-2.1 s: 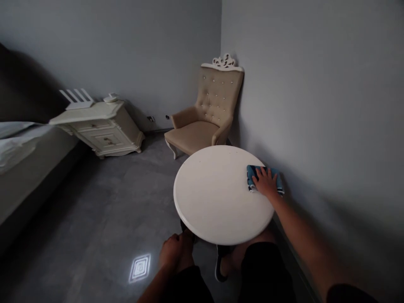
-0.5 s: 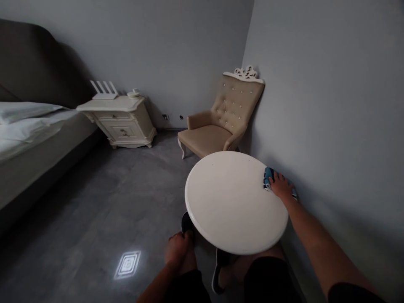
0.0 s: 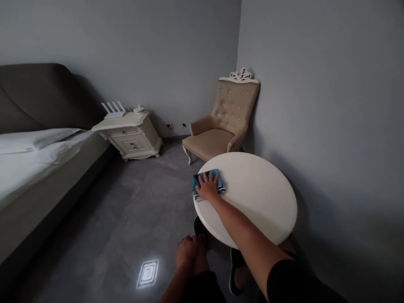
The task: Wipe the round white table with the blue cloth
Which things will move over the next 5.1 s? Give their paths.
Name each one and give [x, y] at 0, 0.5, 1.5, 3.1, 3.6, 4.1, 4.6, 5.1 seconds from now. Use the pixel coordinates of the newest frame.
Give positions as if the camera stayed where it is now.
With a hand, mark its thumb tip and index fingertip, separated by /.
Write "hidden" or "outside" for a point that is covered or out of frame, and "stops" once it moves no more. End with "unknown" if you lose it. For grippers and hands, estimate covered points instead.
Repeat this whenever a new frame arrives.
blue cloth: [208, 183] [265, 186] [216, 214] [287, 235] [282, 180] [241, 186] [199, 191] [270, 228]
right hand: [198, 185]/[201, 176] [251, 185]/[253, 176] [202, 220]/[204, 205] [269, 233]/[271, 218] [285, 181]/[290, 178] unknown

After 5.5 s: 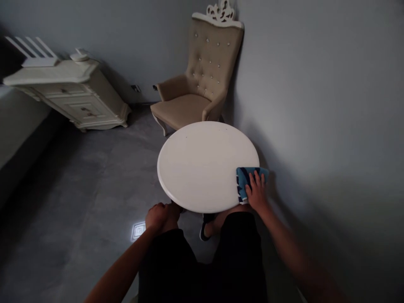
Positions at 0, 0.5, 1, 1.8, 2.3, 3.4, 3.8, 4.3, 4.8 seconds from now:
blue cloth: [251, 183] [241, 151] [239, 163] [231, 216] stops
left hand: [167, 205]/[166, 210] [163, 202]/[163, 209] [165, 200]/[165, 207] [167, 211]/[169, 209] [214, 282]/[234, 289] [186, 264]/[188, 242] outside [218, 290]/[214, 253] outside/[240, 261]
right hand: [247, 187]/[249, 175] [248, 158]/[252, 151] unknown

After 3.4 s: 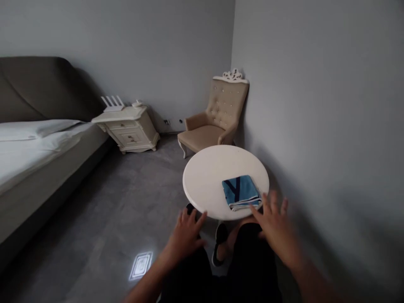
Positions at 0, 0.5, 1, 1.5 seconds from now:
left hand: [210, 234]/[211, 224] [251, 294]/[243, 287] [234, 227]/[232, 207] [226, 247]/[249, 226]
right hand: [246, 218]/[248, 202] [216, 243]/[200, 243] unknown

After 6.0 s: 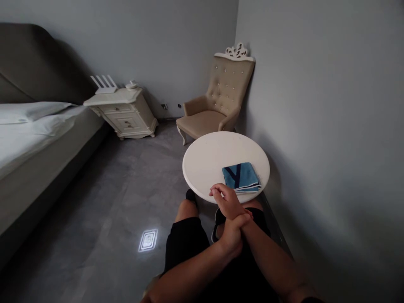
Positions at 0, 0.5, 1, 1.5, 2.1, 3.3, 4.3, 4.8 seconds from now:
blue cloth: [241, 178] [241, 178] [241, 178] [248, 179] [257, 164] [241, 192] [242, 139] [241, 176]
left hand: [250, 216]/[249, 214] [245, 216]/[248, 215] [249, 226]/[239, 216] [197, 205]/[198, 205] unknown
right hand: [214, 190]/[211, 194] [208, 191]/[209, 192] [214, 207]/[213, 208] [239, 177]/[244, 169] [249, 162]/[254, 156] [232, 194]/[234, 180] [234, 136]/[241, 132] [232, 176]/[237, 166]

